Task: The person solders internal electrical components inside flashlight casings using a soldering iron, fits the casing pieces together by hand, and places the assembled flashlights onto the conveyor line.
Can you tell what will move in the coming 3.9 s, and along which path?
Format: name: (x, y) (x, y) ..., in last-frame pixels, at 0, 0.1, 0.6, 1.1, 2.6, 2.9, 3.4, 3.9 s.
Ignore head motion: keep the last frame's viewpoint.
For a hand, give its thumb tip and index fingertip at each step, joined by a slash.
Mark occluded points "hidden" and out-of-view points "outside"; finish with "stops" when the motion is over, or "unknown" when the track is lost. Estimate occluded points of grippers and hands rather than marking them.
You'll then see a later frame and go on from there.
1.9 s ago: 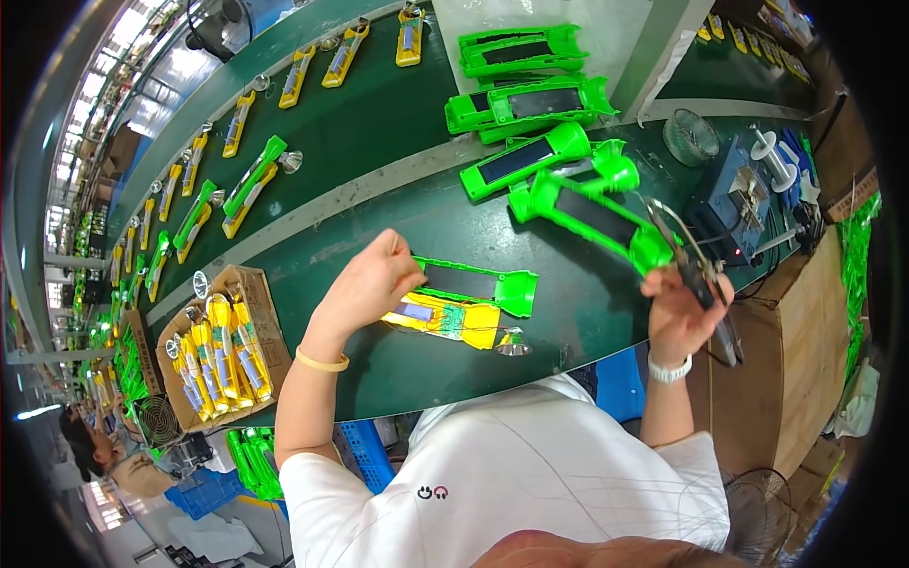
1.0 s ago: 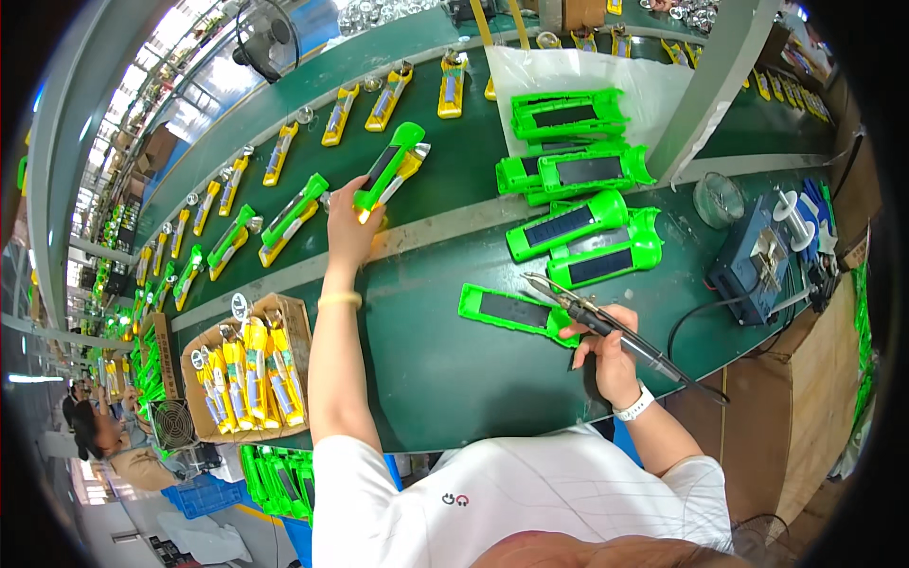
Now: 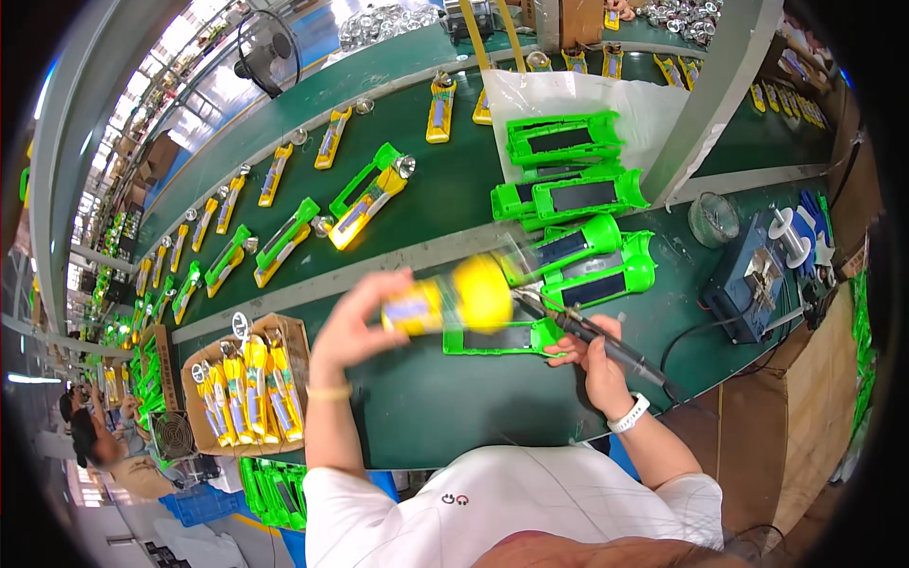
grey soldering iron: (596, 338) (596, 341) (649, 350) (621, 368) (593, 378) (589, 374) (597, 370) (599, 368)
green flashlight casing half: (500, 338) (495, 343) (478, 330) stops
yellow flashlight body with battery: (445, 302) (481, 391) (478, 380) (472, 363) stops
left hand: (409, 336)/(409, 286) (440, 399)/(446, 357) (435, 399)/(431, 351) (475, 382)/(476, 372) (470, 379)/(472, 373) (471, 379)/(471, 373) (471, 378)/(473, 371) (437, 395)/(423, 380)
right hand: (594, 343)/(582, 323) (589, 342)/(573, 324) (652, 349)/(647, 330) (608, 364)/(616, 349) (556, 377)/(569, 364) (549, 375)/(561, 362) (566, 369)/(579, 357) (573, 364)/(584, 352)

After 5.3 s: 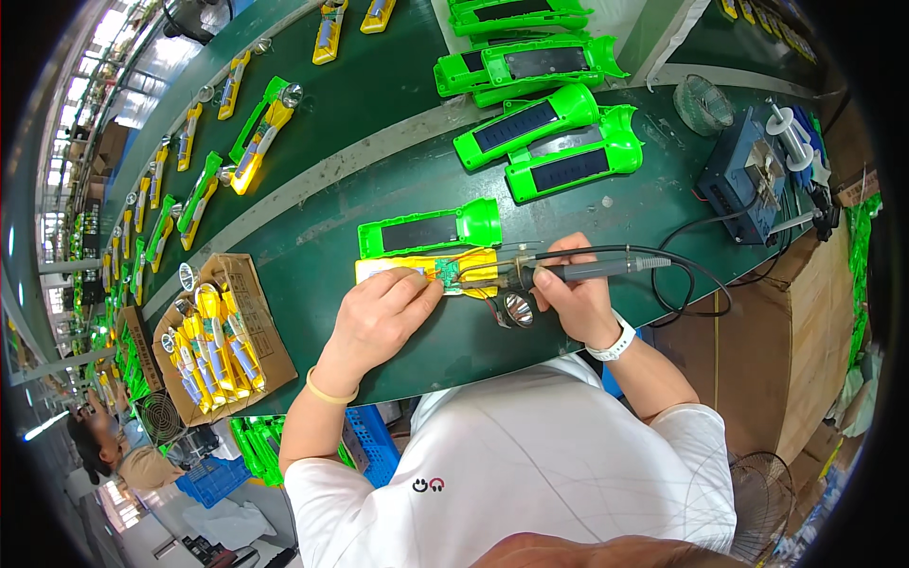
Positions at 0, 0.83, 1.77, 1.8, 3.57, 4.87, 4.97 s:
grey soldering iron: (575, 270) (765, 188) (651, 242) (651, 241) hidden (596, 242) (592, 236)
left hand: (421, 304)/(437, 288) (434, 297)/(447, 284) (468, 273)/(471, 266) (469, 278)/(473, 272) (481, 300)/(484, 291) (456, 251)/(458, 245) (453, 252)/(458, 247)
right hand: (534, 276)/(548, 261) (744, 154)/(762, 158) (641, 225)/(645, 222) (638, 224)/(642, 222) unknown

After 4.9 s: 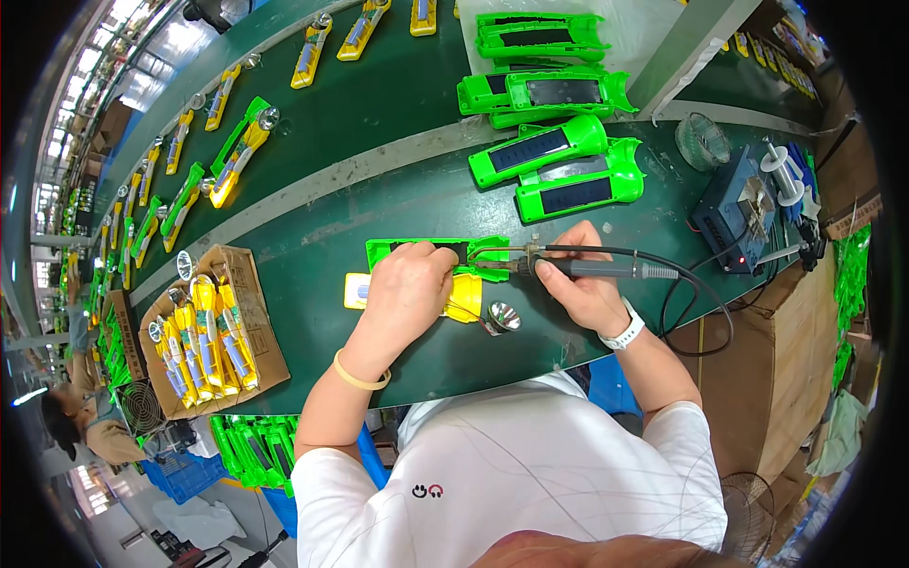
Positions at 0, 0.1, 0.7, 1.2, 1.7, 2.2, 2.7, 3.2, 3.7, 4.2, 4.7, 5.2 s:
grey soldering iron: (582, 268) (579, 262) (580, 239) (552, 232) (550, 261) (512, 270) (510, 270) (503, 268) (540, 258) (675, 202) (681, 214) (653, 237)
green flashlight casing half: (439, 254) (439, 254) (439, 254) (433, 264) (430, 265) (411, 264) (411, 264) (411, 264) (411, 264) (435, 266) (447, 269) (464, 316)
yellow flashlight body with battery: (413, 295) (413, 295) (413, 295) (413, 295) (413, 295) (413, 295) (413, 295) (413, 295) (413, 295) (413, 295) (413, 295) (424, 329)
green flashlight casing half: (579, 193) (579, 193) (579, 193) (579, 193) (579, 193) (579, 193) (579, 193) (579, 193) (579, 193) (579, 193) (568, 190) (535, 197)
left hand: (445, 271)/(448, 265) (443, 272)/(447, 267) (442, 272)/(444, 267) (439, 275)/(438, 268) (383, 281)/(382, 275) (384, 268)/(381, 265) stops
right hand: (538, 270)/(558, 256) (533, 266)/(552, 254) (551, 232)/(563, 220) (516, 232)/(524, 211) (506, 258)/(528, 244) (466, 269)/(488, 259) (466, 270)/(489, 259) (461, 271)/(482, 259) (513, 250)/(527, 242) (679, 188)/(668, 166) (674, 195)/(661, 178) (655, 233)/(637, 205)

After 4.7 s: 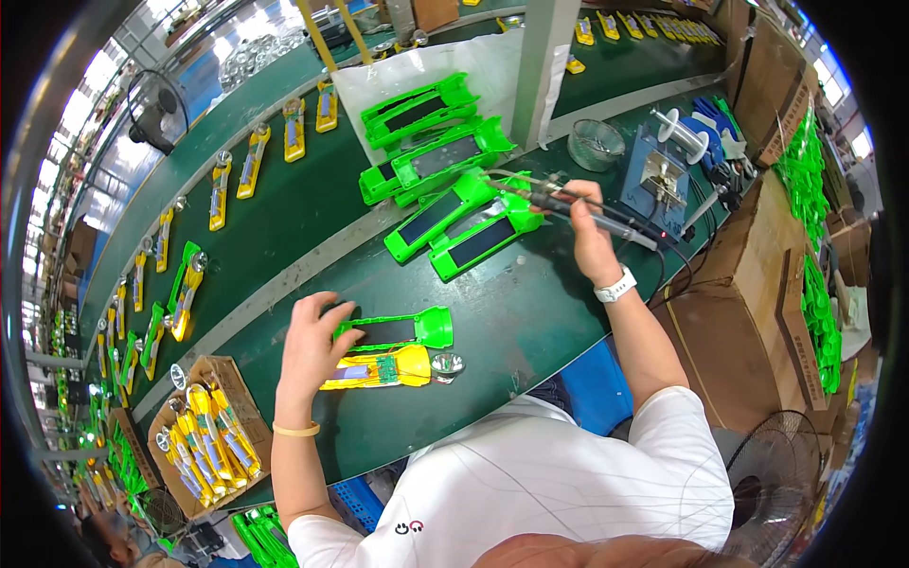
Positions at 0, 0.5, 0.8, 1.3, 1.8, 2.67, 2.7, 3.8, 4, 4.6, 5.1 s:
grey soldering iron: (589, 217) (569, 248) (547, 259) (534, 273) (520, 261) (590, 271) (595, 271) (551, 306) (546, 312) (534, 317) (535, 311)
green flashlight casing half: (392, 332) (413, 365) (293, 251) (246, 221) stops
yellow flashlight body with battery: (375, 371) (394, 388) (297, 271) (247, 248) stops
green flashlight casing half: (486, 239) (458, 254) (454, 270) (428, 273) (427, 270) (427, 312) (425, 314) (403, 304) stops
yellow flashlight body with battery: (251, 163) (251, 163) (251, 163) (251, 163) (237, 146) (441, 352) (438, 351) (417, 339) stops
left hand: (353, 335)/(349, 317) (381, 398)/(370, 367) (297, 294)/(273, 276) (255, 198)/(238, 200) (247, 186)/(226, 183) (412, 379)/(407, 337) (411, 379)/(401, 335) (427, 359)/(427, 350) (421, 357)/(421, 348) stops
right hand: (574, 204)/(563, 195) (565, 245)/(548, 227) (556, 266)/(534, 242) (541, 283)/(517, 256) (528, 269)/(507, 246) (613, 273)/(587, 251) (618, 271)/(592, 252) (536, 308)/(545, 294) (511, 320)/(525, 306) (496, 330)/(506, 320) (496, 327)/(506, 312)

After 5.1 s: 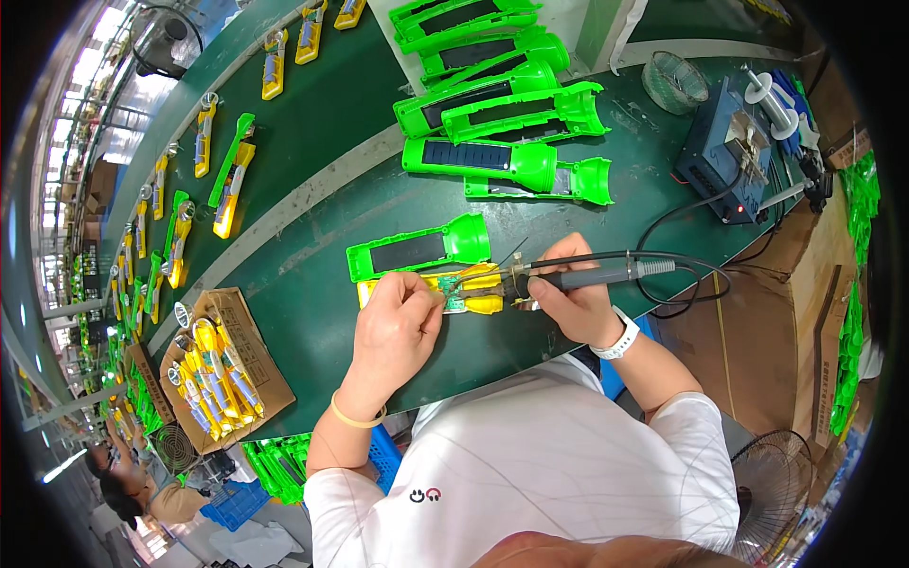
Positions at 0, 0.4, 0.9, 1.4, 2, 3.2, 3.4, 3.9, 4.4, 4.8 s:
right hand: (530, 288)/(545, 272) (539, 282)/(558, 266) (528, 286)/(546, 268) (552, 278)/(567, 258) (557, 278)/(571, 261) (540, 284)/(558, 267) (550, 279)/(567, 263) (556, 277)/(572, 260) (562, 276)/(576, 259) (551, 282)/(568, 266)

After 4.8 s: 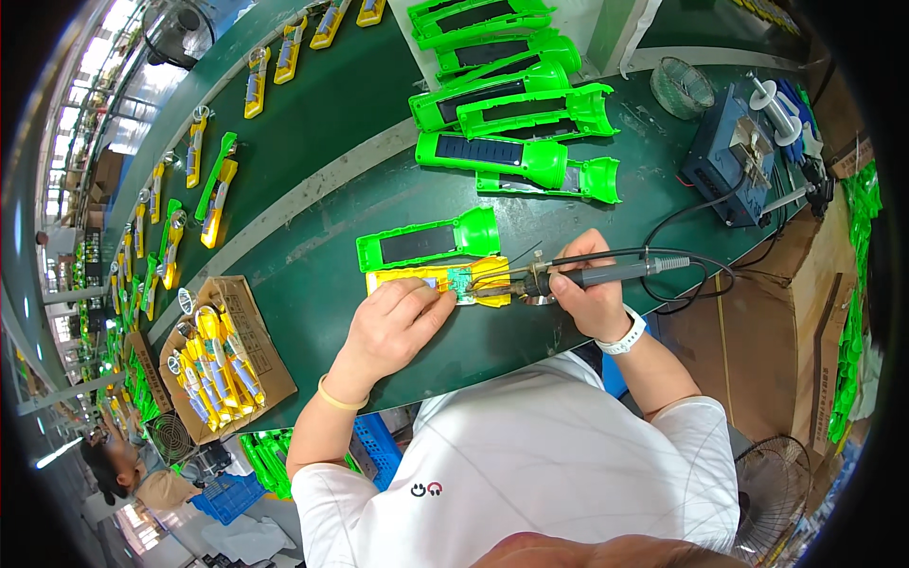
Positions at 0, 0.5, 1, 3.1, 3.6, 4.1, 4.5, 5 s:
grey soldering iron: (594, 275) (592, 277) (618, 269) (604, 226) (576, 235) (577, 240) (578, 236) (535, 252)
green flashlight casing half: (428, 241) (428, 241) (428, 241) (428, 241) (455, 259) stops
left hand: (434, 317)/(449, 298) (435, 314)/(452, 294) (438, 311)/(453, 292) (449, 252)/(445, 253) (466, 272)/(466, 270) (474, 278)/(470, 266) (419, 288)/(415, 271) (400, 268)/(404, 258)
right hand: (549, 280)/(566, 265) (544, 283)/(561, 266) (612, 268)/(617, 249) (557, 230)/(575, 210) (541, 232)/(548, 213) (542, 238)/(549, 219) (548, 236)/(565, 220) (492, 258)/(511, 240)

